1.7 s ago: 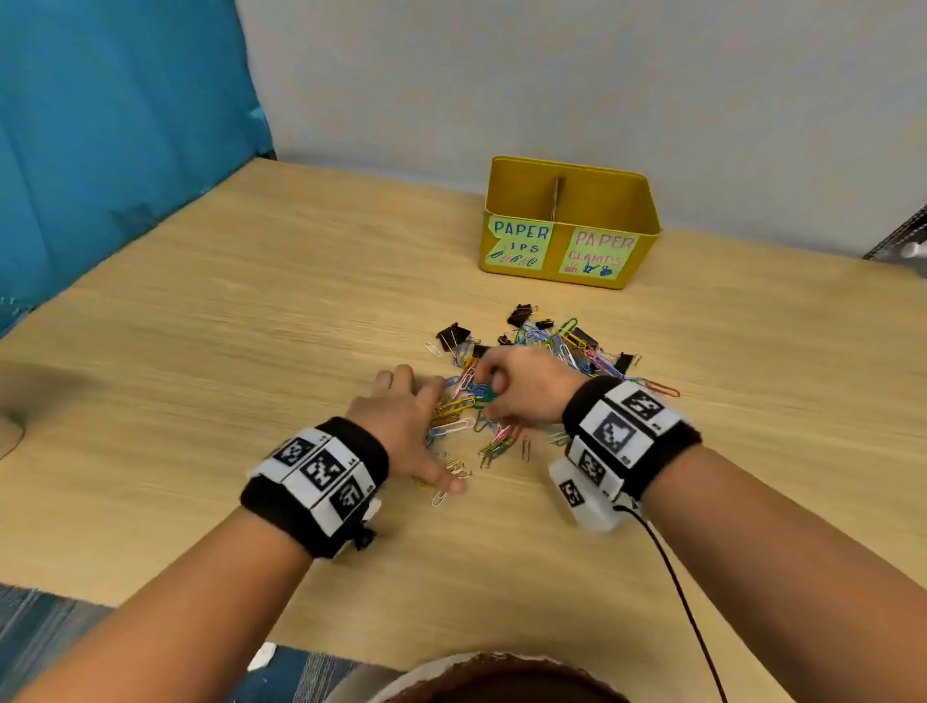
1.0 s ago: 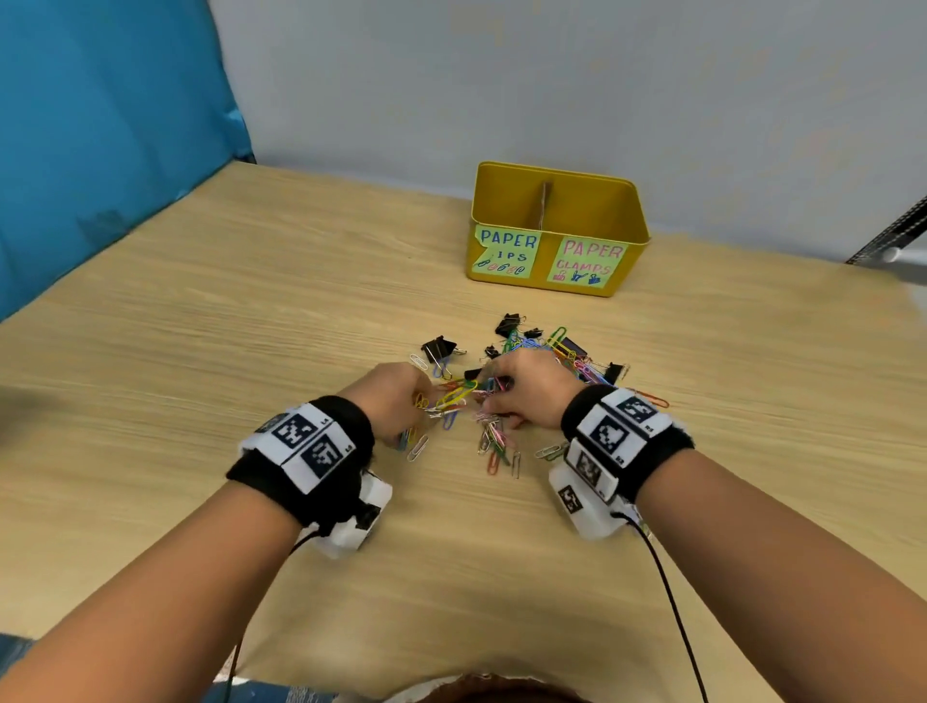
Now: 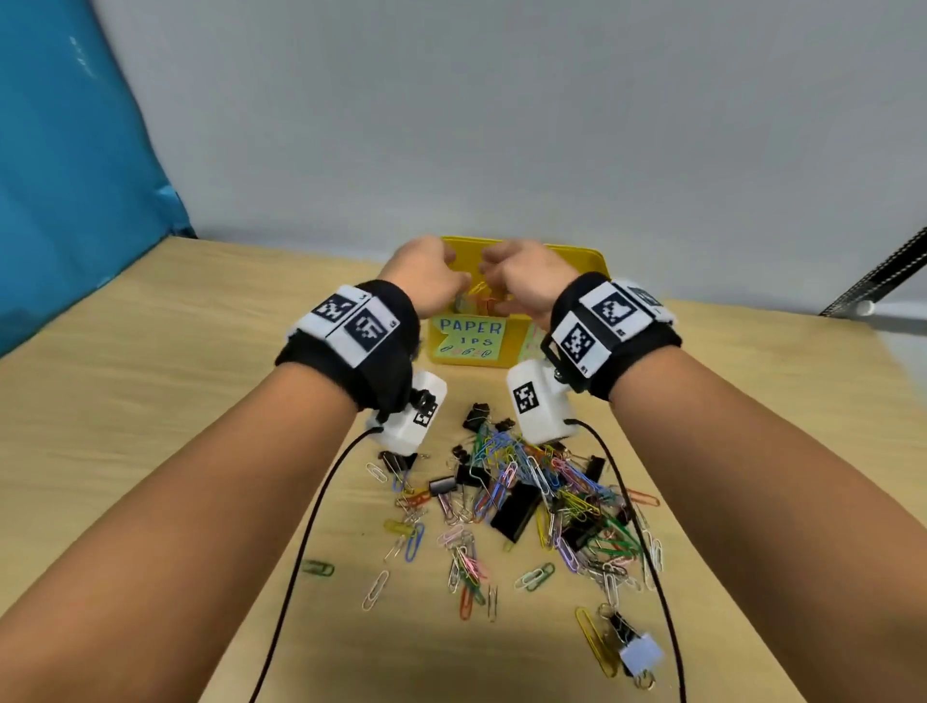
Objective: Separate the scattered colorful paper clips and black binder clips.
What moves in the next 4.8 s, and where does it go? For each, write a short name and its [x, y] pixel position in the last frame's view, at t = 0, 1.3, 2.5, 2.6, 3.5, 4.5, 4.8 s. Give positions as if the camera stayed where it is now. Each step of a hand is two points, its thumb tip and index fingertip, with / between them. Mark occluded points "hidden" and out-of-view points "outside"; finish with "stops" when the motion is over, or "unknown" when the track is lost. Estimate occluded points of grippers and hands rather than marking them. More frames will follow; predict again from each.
black binder clip: hidden hidden [407, 381] [406, 381] [398, 367] stops
black binder clip: hidden hidden hidden hidden [377, 401] [342, 405] [342, 405]
left hand: [469, 275]/[455, 260] [422, 450]/[443, 377] [425, 483]/[409, 408] [426, 479]/[403, 408] [397, 476]/[395, 387] [408, 505]/[427, 446] [429, 462]/[417, 385]
right hand: [491, 282]/[481, 266] [511, 460]/[453, 426] [475, 433]/[449, 416] [480, 421]/[463, 415] [425, 431]/[412, 405] [465, 452]/[436, 455] [501, 479]/[473, 471]

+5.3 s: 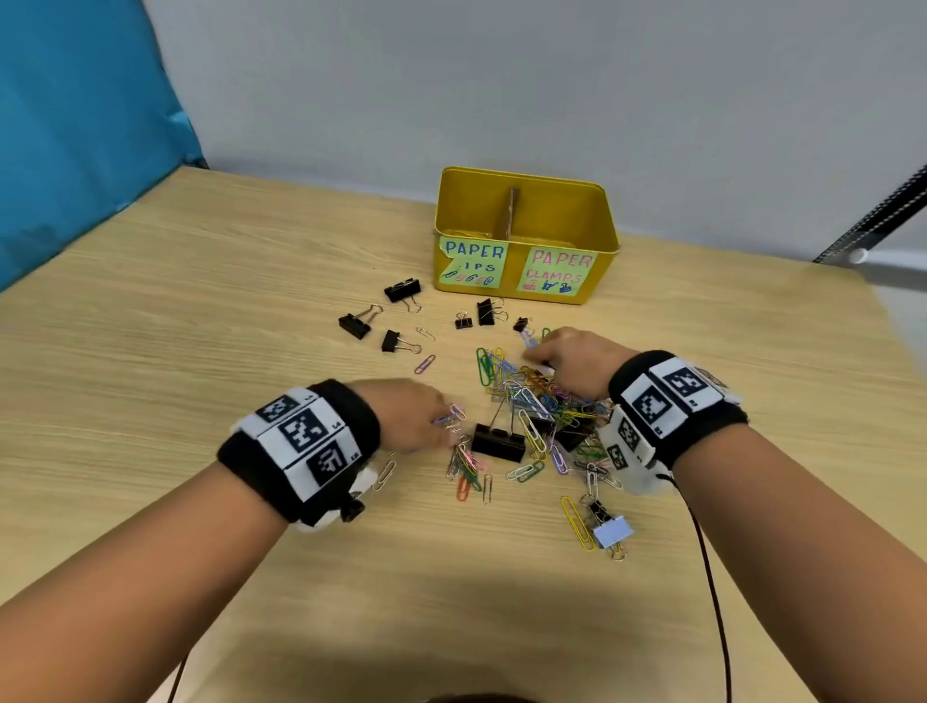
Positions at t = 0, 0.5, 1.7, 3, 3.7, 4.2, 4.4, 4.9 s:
small tangle of paper clips: hidden hidden hidden [553, 384] [553, 384] [528, 392] [527, 402] [536, 403]
large black binder clip: [498, 442] [496, 487] [470, 554] stops
black binder clip: hidden hidden [612, 448] [645, 438] stops
left hand: [457, 436]/[449, 415] [503, 450]/[500, 385] [494, 477]/[506, 391] [552, 488]/[537, 418] [533, 461]/[526, 391] [505, 424]/[498, 381] [499, 427]/[490, 397] [504, 399]/[518, 402]
right hand: [565, 368]/[521, 355] [599, 401]/[554, 362] [592, 424]/[564, 390] [628, 409]/[618, 386] [584, 390]/[537, 349] [541, 390]/[547, 381] [559, 384]/[537, 381] [528, 375]/[526, 366]

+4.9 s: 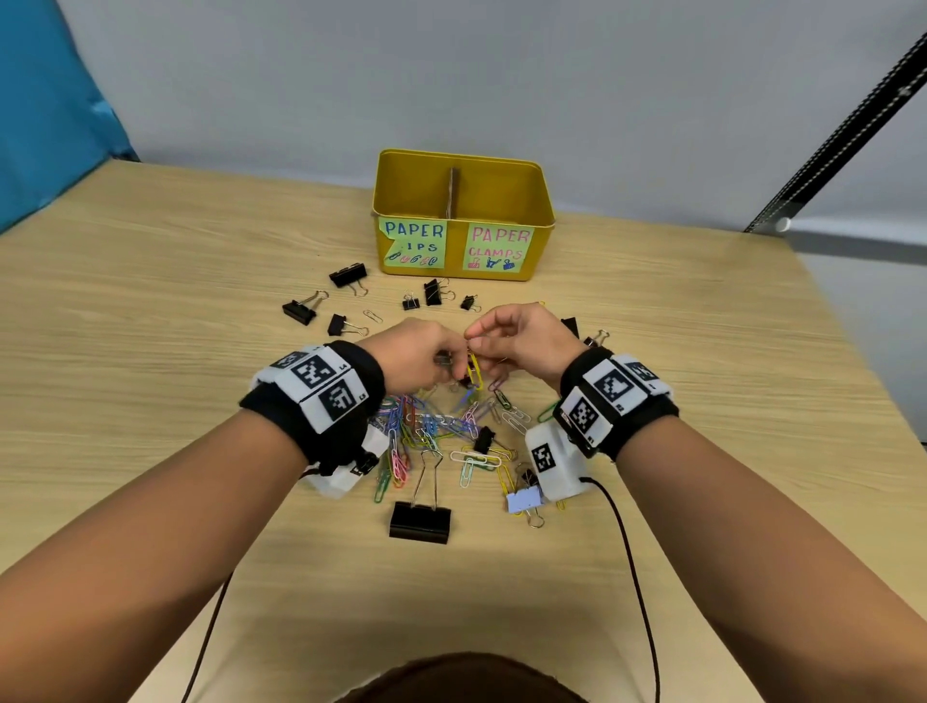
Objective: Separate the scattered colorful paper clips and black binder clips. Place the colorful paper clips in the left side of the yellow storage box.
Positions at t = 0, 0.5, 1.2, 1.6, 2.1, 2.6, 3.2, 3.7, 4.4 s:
bunch of colorful paper clips: [427, 420] [427, 420] [411, 406] [404, 404] [415, 340] [414, 139] hidden hidden hidden
left hand: [448, 372]/[463, 374] [444, 338]/[449, 342] [379, 456]/[393, 364] [380, 432]/[394, 380] [396, 352]/[404, 335] [412, 160]/[408, 142] [430, 363]/[449, 345] [438, 352]/[484, 321] [419, 424]/[447, 375]
right hand: [472, 348]/[468, 339] [491, 354]/[461, 318] [476, 438]/[469, 386] [412, 434]/[409, 378] [447, 354]/[441, 342] [417, 159]/[421, 144] [489, 343]/[469, 351] [521, 354]/[490, 355] [511, 412]/[488, 425]

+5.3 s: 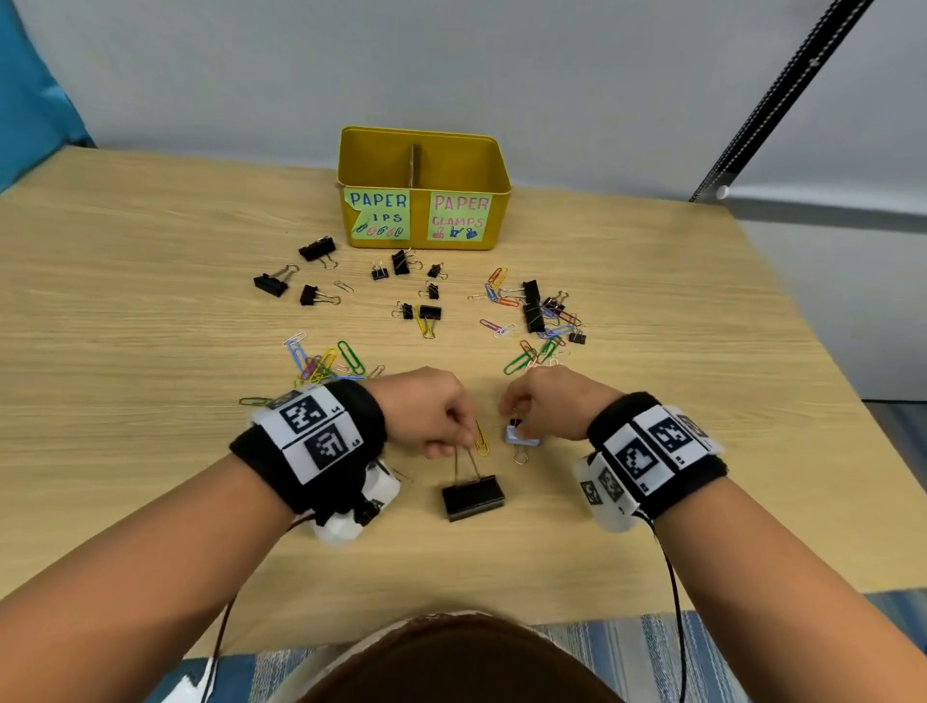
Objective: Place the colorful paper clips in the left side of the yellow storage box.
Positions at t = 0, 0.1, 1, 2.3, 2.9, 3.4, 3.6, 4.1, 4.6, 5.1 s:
large black binder clip: [472, 497] [500, 499] [580, 469] stops
light blue binder clip: [521, 435] [530, 462] [530, 462] [530, 462] [530, 462] [530, 462] [530, 462] [530, 462] [530, 462] hidden
black binder clip: [533, 317] [533, 317] [533, 317] [532, 314] [533, 307] [517, 298] [527, 304] [550, 319] [575, 291] [577, 289]
left hand: [468, 437]/[466, 446] [482, 451]/[488, 446] [518, 469]/[527, 424] [494, 371]/[506, 319] [522, 342]/[531, 328] [495, 319]/[520, 296] [514, 326]/[546, 297] [486, 326]/[513, 304] [482, 338]/[501, 319] [473, 320]/[481, 287]
right hand: [522, 423]/[498, 410] [532, 419]/[502, 408] [517, 394]/[509, 390] [545, 339]/[536, 339] [587, 314]/[580, 323] [561, 329]/[538, 334] [549, 338]/[537, 333] [569, 313]/[550, 305] [583, 281]/[589, 272] [544, 321]/[527, 329]

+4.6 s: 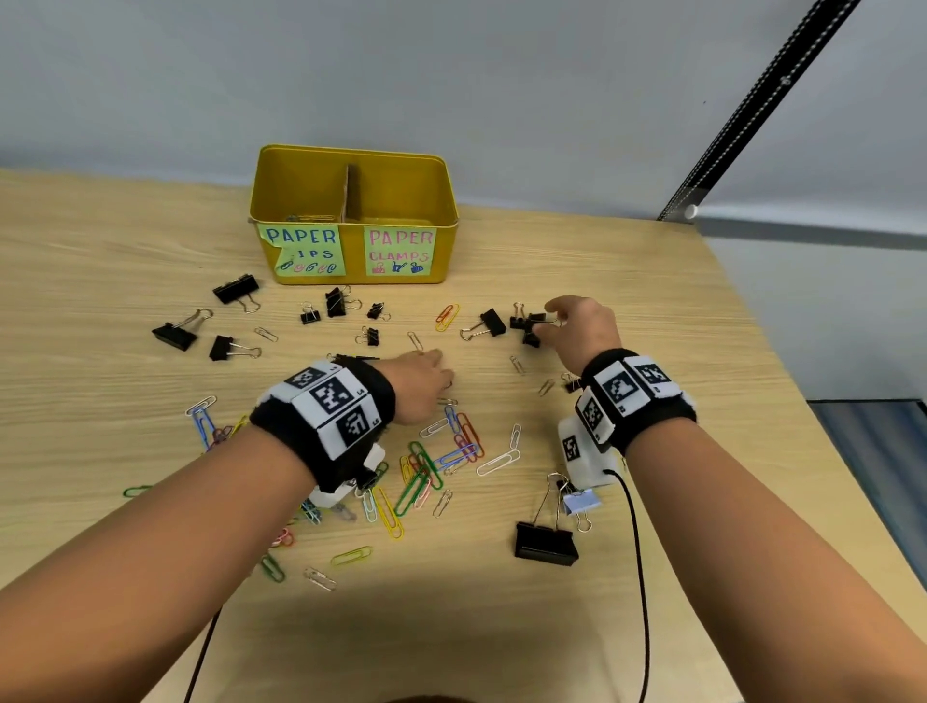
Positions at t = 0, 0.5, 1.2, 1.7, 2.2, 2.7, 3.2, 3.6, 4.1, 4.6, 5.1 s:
bunch of colorful paper clips: hidden hidden hidden [413, 467] [380, 492] [318, 495] [309, 489] [309, 489] [327, 481] [332, 483] [318, 451]
small black binder clip: hidden hidden hidden hidden hidden [318, 437] [354, 371] [350, 364] stops
left hand: [426, 395]/[450, 366] [416, 373]/[428, 330] [425, 363]/[441, 332] [378, 441]/[403, 386] [327, 454]/[353, 407] [255, 447]/[324, 405] [262, 425]/[309, 406] [204, 464]/[241, 433] [210, 518]/[247, 453] [322, 539]/[299, 445] [289, 473]/[292, 467]
right hand: [541, 324]/[548, 310] [496, 374]/[478, 379] [509, 378]/[500, 382] [475, 411]/[460, 381] [435, 433]/[409, 424] [349, 442]/[306, 428] [388, 407]/[370, 382] [378, 428]/[362, 412] [451, 515]/[452, 458] [342, 533]/[350, 426] [344, 469]/[344, 442]

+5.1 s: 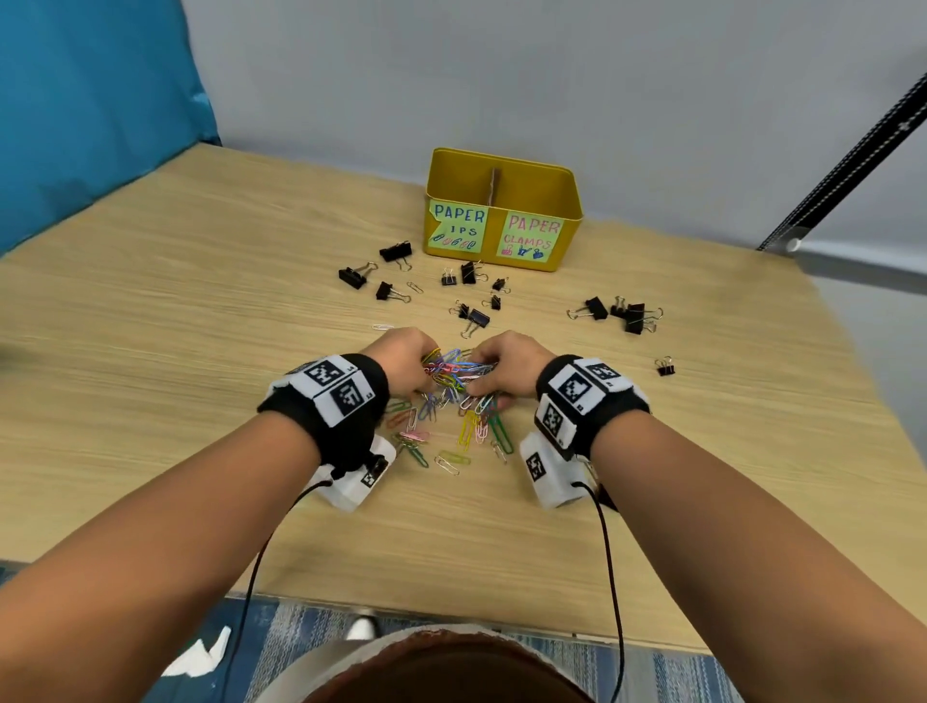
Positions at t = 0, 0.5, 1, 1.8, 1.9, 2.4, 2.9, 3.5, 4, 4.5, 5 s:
bunch of colorful paper clips: [453, 373] [466, 181] [458, 189] hidden hidden hidden hidden hidden hidden hidden hidden
bunch of colorful paper clips: hidden [452, 421] [452, 421] [452, 421] [452, 421] [469, 422] [454, 423] [454, 423] [454, 423] [453, 430] [452, 396]
small black binder clip: [479, 317] [479, 317] [479, 317] [461, 336] [466, 336] [464, 350] [464, 350] [474, 324] stops
left hand: [430, 384]/[432, 381] [448, 217]/[455, 202] [466, 162]/[457, 173] [408, 353]/[439, 338] [418, 319]/[434, 286] [469, 397]/[466, 371] [372, 384]/[390, 363] [395, 401]/[418, 377] [389, 382]/[423, 346] [432, 481]/[444, 396] [422, 399]/[436, 384]
right hand: [470, 392]/[467, 376] [498, 193]/[500, 179] [456, 161]/[455, 163] [485, 351]/[462, 362] [491, 340]/[470, 350] [518, 357]/[497, 345] [542, 377]/[538, 375] [502, 362]/[475, 336] [526, 378]/[509, 368] [472, 472]/[470, 396] [465, 406]/[467, 390]

